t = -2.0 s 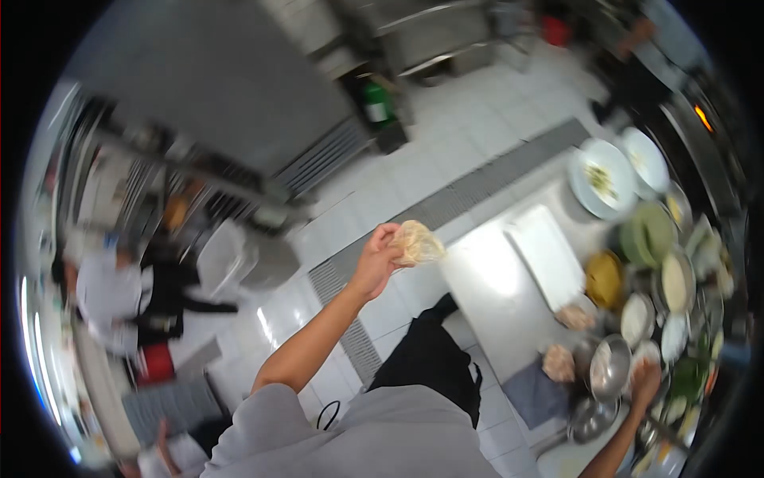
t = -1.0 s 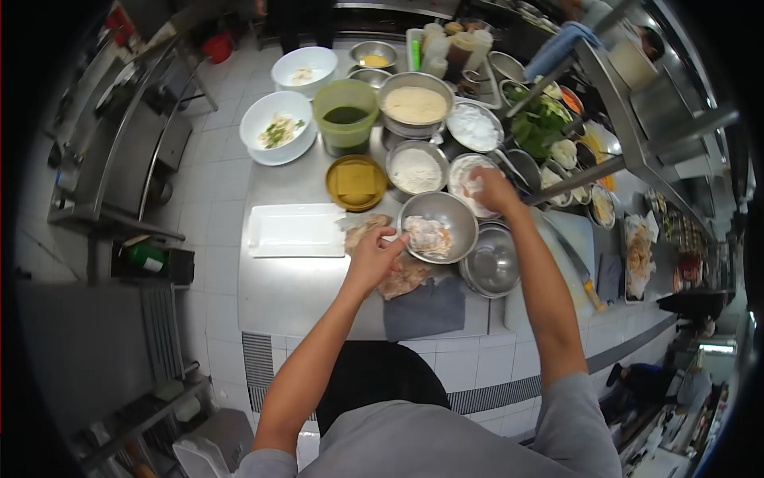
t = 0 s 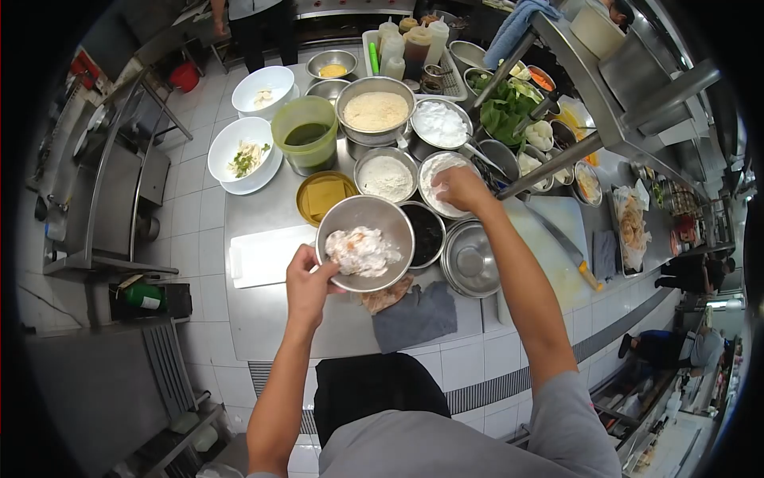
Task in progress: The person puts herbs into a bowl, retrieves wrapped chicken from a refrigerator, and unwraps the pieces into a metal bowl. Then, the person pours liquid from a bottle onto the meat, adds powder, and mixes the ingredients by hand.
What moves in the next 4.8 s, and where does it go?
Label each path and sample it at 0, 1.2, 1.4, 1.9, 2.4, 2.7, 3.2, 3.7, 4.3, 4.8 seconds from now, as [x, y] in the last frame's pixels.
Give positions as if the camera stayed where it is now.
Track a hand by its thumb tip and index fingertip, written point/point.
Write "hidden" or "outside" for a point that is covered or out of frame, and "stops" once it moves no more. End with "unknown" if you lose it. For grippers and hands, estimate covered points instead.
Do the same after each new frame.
metal bowl of floured chicken: [365, 244] [304, 323] [287, 331] [287, 326] [284, 323] [285, 324] [175, 253] [234, 66] [253, 64] [253, 64]
large wrapped chicken portion: [388, 296] [388, 296] [378, 288] [383, 294] [389, 292] [398, 325] [394, 337] [380, 339] [386, 334] [448, 362]
left hand: [336, 261]/[326, 260] [281, 339]/[271, 339] [267, 346]/[258, 347] [263, 328]/[254, 324] [247, 299]/[245, 302] [262, 315]/[259, 310] [161, 258]/[169, 240] [231, 77]/[228, 76] [221, 63]/[221, 70] [439, 283]/[458, 273]
right hand: [444, 188]/[437, 180] [344, 318]/[330, 302] [381, 306]/[367, 290] [380, 303]/[364, 284] [381, 304]/[373, 286] [378, 342]/[385, 317] [379, 348]/[389, 327] [354, 330]/[370, 319] [367, 327]/[388, 321] [451, 371]/[458, 364]

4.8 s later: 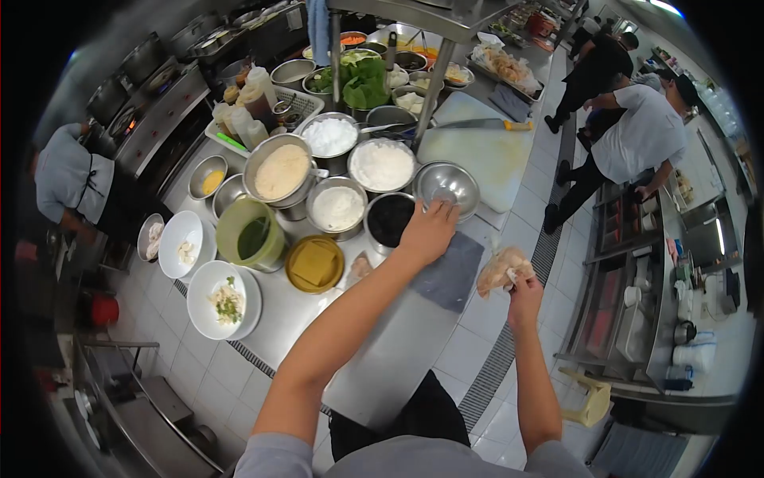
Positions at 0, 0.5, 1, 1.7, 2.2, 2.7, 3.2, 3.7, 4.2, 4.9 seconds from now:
large wrapped chicken portion: [503, 270] [534, 263] [534, 241] [537, 256] [488, 273] [507, 281] [539, 257] [525, 281] [538, 286] [547, 285]
empty steel bowl: [448, 190] [458, 187] [461, 190] [441, 294] [416, 320] [416, 320] [416, 320] [434, 318] [448, 191] [452, 153]
steel mixing bowl: hidden hidden [514, 183] [514, 183] [514, 183] [514, 183] [514, 183] [514, 183] [495, 172] [480, 166]
left hand: [446, 229]/[451, 210] [477, 194]/[461, 189] [484, 206]/[469, 200] [466, 320]/[454, 324] [492, 296]/[470, 271] [504, 286]/[493, 266] [451, 243]/[451, 225] [428, 285]/[428, 280] [425, 168]/[423, 163] [433, 136]/[428, 129]
right hand: [513, 269]/[512, 261] [537, 263]/[535, 253] [540, 240]/[537, 231] [542, 254]/[540, 245] [491, 266]/[487, 258] [506, 279]/[501, 262] [538, 249]/[533, 240] [525, 274]/[521, 265] [537, 279]/[534, 271] [545, 280]/[543, 273]

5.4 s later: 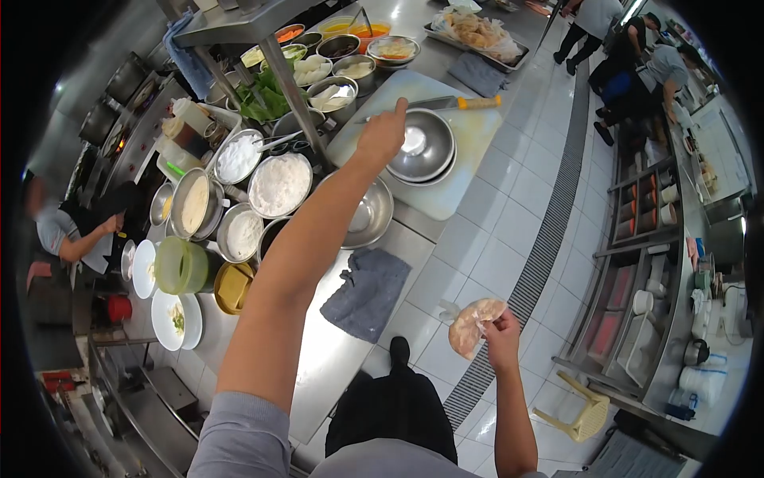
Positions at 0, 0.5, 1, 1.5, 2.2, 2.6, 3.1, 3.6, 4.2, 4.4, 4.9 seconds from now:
large wrapped chicken portion: [474, 325] [485, 325] [490, 331] [489, 335] [432, 328] [341, 350] [314, 349] [312, 350] [317, 345] [312, 344] [293, 347]
empty steel bowl: [418, 143] [348, 210] [351, 201] stops
steel mixing bowl: [424, 165] [431, 146] [426, 175] [379, 245] [319, 330] [309, 357] stops
left hand: [395, 129]/[398, 107] [352, 170]/[358, 156] [400, 147]/[393, 141] [346, 213]/[342, 197] [300, 365]/[297, 366] [294, 382]/[270, 374] [294, 365]/[280, 350] [299, 359]/[281, 351] [302, 372]/[286, 350] [271, 358]/[282, 349] [291, 365]/[286, 358]
right hand: [482, 316]/[483, 305] [494, 315]/[496, 305] [494, 321]/[496, 312] [492, 324]/[492, 311] [427, 325]/[425, 307] [332, 354]/[328, 337] [299, 351]/[290, 340] [302, 352]/[292, 340] [314, 325]/[301, 322] [311, 337]/[291, 333] [298, 365]/[294, 354]

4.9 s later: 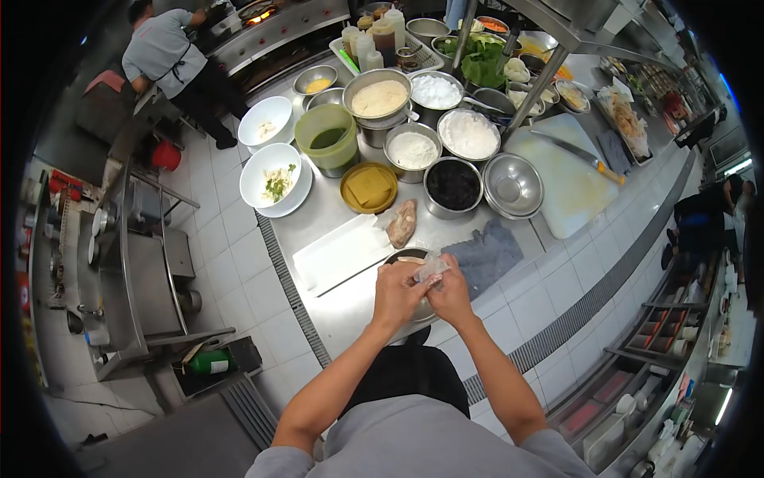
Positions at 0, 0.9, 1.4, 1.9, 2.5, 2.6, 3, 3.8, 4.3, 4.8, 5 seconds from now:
large wrapped chicken portion: [414, 265] [408, 290] [421, 296] [416, 287] stops
small wrapped chicken portion: [402, 223] [402, 223] [402, 223] [402, 223] [403, 219] [403, 218] [404, 215] [494, 333] [504, 372] [533, 340] [528, 320]
clear plastic chicken wrapper: [432, 266] [424, 278] [502, 407] hidden hidden hidden hidden hidden hidden hidden hidden
left hand: [433, 274]/[425, 267] [397, 285]/[407, 271] [429, 296]/[431, 292] [418, 308]/[428, 305] [425, 235]/[423, 202] [426, 235]/[429, 201] [412, 214]/[415, 198] [495, 339]/[500, 327] [520, 370]/[524, 357] [532, 344]/[536, 318] [529, 326]/[530, 297]
right hand: [424, 281]/[425, 269] [430, 258]/[425, 262] [510, 408]/[518, 401] outside [469, 400]/[488, 397] [466, 377]/[484, 370] [456, 363]/[467, 353] [487, 344]/[505, 328] [520, 372]/[527, 365] [537, 351]/[538, 339] [536, 328]/[539, 317]

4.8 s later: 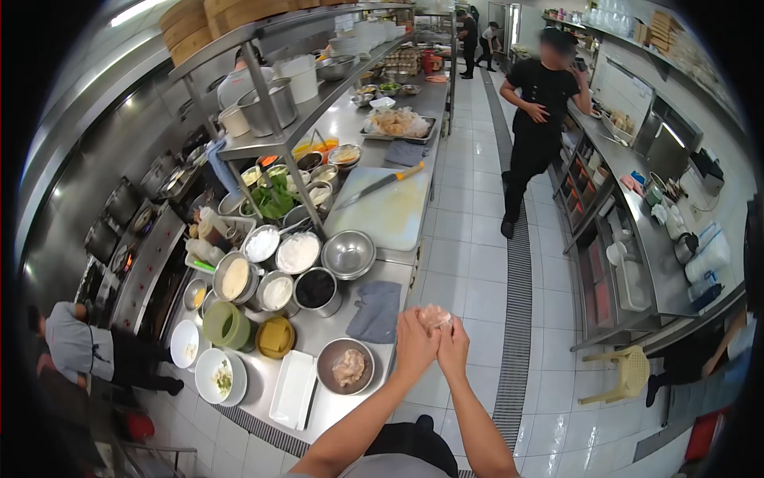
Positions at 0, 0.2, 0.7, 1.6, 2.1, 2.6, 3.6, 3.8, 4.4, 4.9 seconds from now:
large wrapped chicken portion: [349, 367] [349, 367] [349, 367] [349, 367] [349, 367] [349, 367] [371, 384] [374, 388] [322, 390] [356, 338]
small wrapped chicken portion: [433, 318] [413, 313] [382, 303] [336, 360] [334, 360] [328, 352] [351, 378] [354, 388] [305, 396] [338, 347]
steel mixing bowl: [346, 366] [346, 366] [346, 366] [346, 366] [346, 366] [346, 366] [363, 383] [368, 389] [318, 394] [353, 342]
clear plastic chicken wrapper: hidden hidden hidden hidden [325, 343] [322, 342] outside hidden hidden hidden
left hand: [434, 321]/[417, 306] [416, 315]/[399, 301] [339, 340]/[343, 324] [332, 337]/[328, 335] [335, 347]/[328, 336] [324, 332]/[321, 325] [340, 377]/[337, 369] [343, 390]/[337, 386] [292, 404]/[286, 402] [168, 303]/[170, 298]
right hand: [443, 320]/[440, 314] [423, 311]/[422, 304] [399, 292]/[391, 291] [338, 338]/[347, 348] [336, 338]/[355, 348] [329, 347]/[339, 346] outside outside [346, 398]/[343, 390] [356, 361]/[359, 351]

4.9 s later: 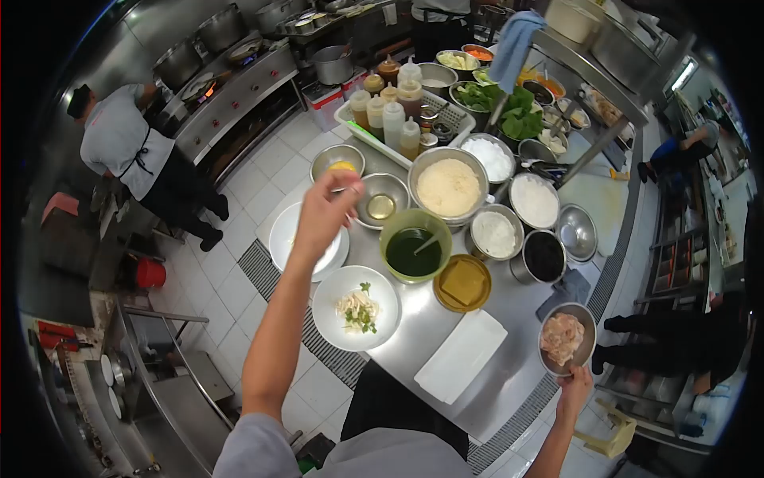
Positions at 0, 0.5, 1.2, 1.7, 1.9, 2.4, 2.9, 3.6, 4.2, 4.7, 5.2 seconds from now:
large wrapped chicken portion: [568, 335] [557, 323] [544, 335] [551, 337] [561, 338] [564, 359] [564, 357] [564, 334] [619, 306] [558, 357] [536, 341]
small wrapped chicken portion: [554, 339] [544, 327] [533, 334] [539, 329] [549, 331] [554, 355] [554, 353] [550, 327] [610, 309] [546, 356] [527, 347]
steel mixing bowl: [567, 339] [557, 325] [542, 337] [548, 335] [558, 336] [563, 358] [563, 356] [562, 332] [619, 310] [558, 359] [536, 344]
translucent white squeeze bottle: [393, 123] [393, 123] [399, 129] [462, 119] [546, 269] [565, 314] [563, 323] [555, 282] [448, 101] [393, 123] [406, 155]
left hand: [362, 192]/[360, 181] [379, 138]/[371, 110] [403, 140]/[400, 114] [460, 143]/[468, 99] [537, 284]/[572, 259] [576, 336]/[579, 329] [572, 344]/[570, 340] [570, 306]/[581, 290] [466, 113]/[455, 80] [406, 123]/[392, 103] [211, 324]/[204, 307]
right hand: [573, 364]/[573, 353] [570, 349]/[567, 345] [554, 355]/[553, 351] [563, 356]/[563, 345] [575, 356]/[572, 348] [579, 371]/[574, 366] [577, 369]/[571, 364] [579, 352]/[576, 343] [627, 339]/[624, 325] [568, 381]/[567, 376] [550, 361]/[549, 353]

